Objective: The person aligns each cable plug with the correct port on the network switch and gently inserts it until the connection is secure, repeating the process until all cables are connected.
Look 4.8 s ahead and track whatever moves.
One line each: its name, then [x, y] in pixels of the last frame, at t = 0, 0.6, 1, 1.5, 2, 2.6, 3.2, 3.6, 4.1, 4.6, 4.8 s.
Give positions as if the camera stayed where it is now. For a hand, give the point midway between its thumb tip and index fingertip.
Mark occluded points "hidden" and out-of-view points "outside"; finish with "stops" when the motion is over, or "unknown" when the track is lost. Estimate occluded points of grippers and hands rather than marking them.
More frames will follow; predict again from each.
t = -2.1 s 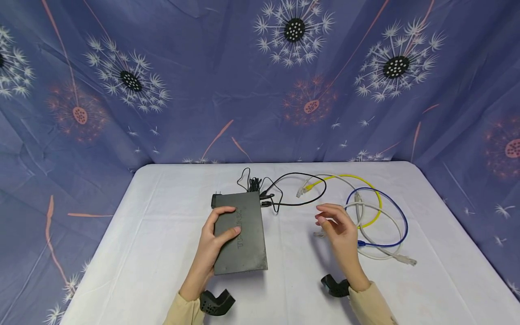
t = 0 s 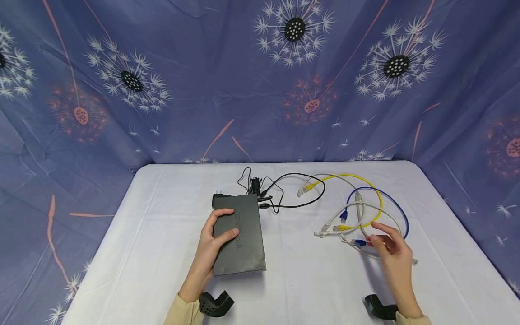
blue ethernet cable: [396, 204] [396, 204] [396, 204] [396, 204] [397, 204] [399, 204] [406, 198] [406, 199] [395, 206] stops
right hand: [379, 232] [383, 237] [380, 239] [379, 240] [376, 241] [377, 242] [382, 238] [382, 231] [374, 228] [364, 225] [359, 223]

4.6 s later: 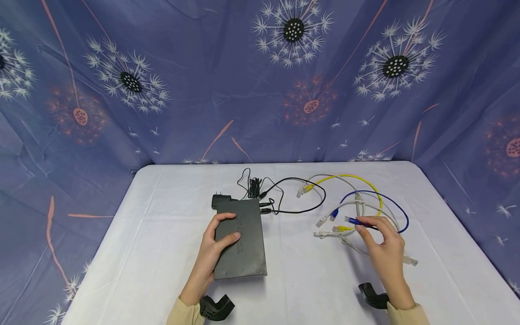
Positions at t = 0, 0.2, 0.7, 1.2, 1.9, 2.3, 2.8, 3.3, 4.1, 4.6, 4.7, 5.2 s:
blue ethernet cable: [396, 204] [394, 204] [387, 206] [378, 205] [364, 200] [357, 194] [351, 186] [349, 183] [349, 183] [351, 183] stops
left hand: [241, 225] [242, 225] [243, 225] [243, 226] [244, 226] [244, 226] [246, 227] [248, 227] [250, 227] stops
right hand: [364, 225] [358, 223] [346, 223] [334, 219] [314, 219] [301, 220] [288, 221] stops

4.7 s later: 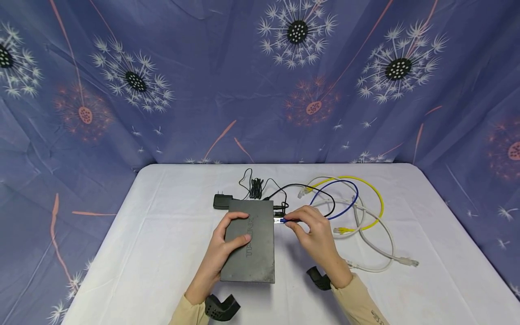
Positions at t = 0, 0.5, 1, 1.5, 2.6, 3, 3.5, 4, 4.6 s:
right hand: [289, 222] [287, 222] [286, 221] [289, 219] [285, 217] [285, 217] [288, 216] [306, 214] [342, 219]

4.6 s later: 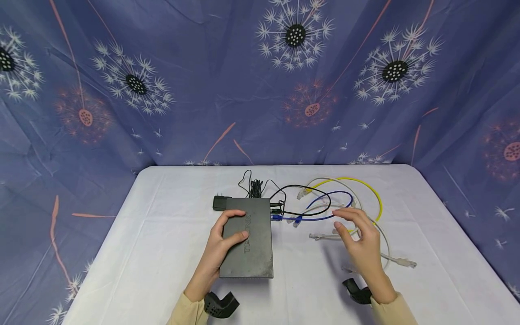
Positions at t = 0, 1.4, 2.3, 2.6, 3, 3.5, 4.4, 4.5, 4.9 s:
white ethernet cable: [383, 235] [383, 235] [383, 235] [383, 235] [383, 235] [382, 232] [381, 229] [380, 228] [375, 225]
right hand: [340, 219] [373, 238] [367, 255] [364, 260] [361, 266] [359, 267] [364, 266] [364, 263] [361, 255]

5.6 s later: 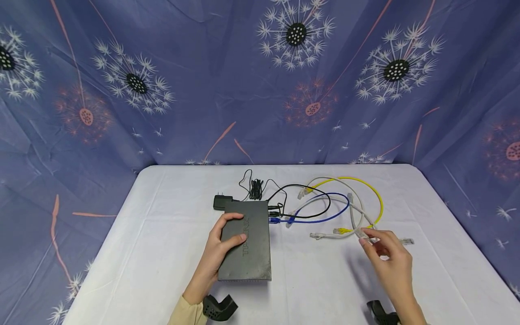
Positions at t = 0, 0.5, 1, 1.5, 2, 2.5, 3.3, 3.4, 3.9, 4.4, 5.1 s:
white ethernet cable: [371, 222] [361, 218] [354, 215] [348, 213] [341, 219] [331, 222] [350, 235] [350, 236] [344, 236] stops
right hand: [368, 236] [370, 223] [368, 213] [357, 213] [340, 218] [324, 221] [304, 227] [303, 228] [291, 229] [285, 229] [285, 228]

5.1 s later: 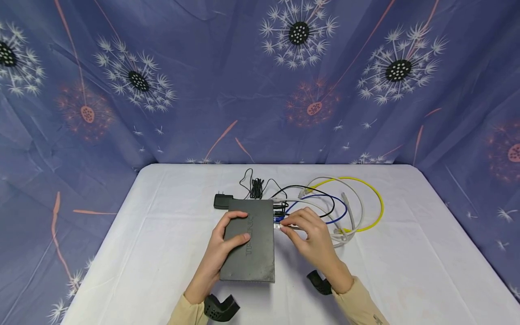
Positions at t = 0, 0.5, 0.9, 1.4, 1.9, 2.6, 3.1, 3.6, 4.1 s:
dark gray network switch: [249, 239] [249, 239] [248, 239] [249, 240] [267, 252] [258, 236] [258, 235] [255, 235] [253, 235]
left hand: [253, 225] [253, 225] [253, 225] [254, 225] [270, 229] [263, 221] [262, 220] stops
right hand: [286, 227] [284, 228] [284, 229] [283, 229] [272, 233] [293, 221] stops

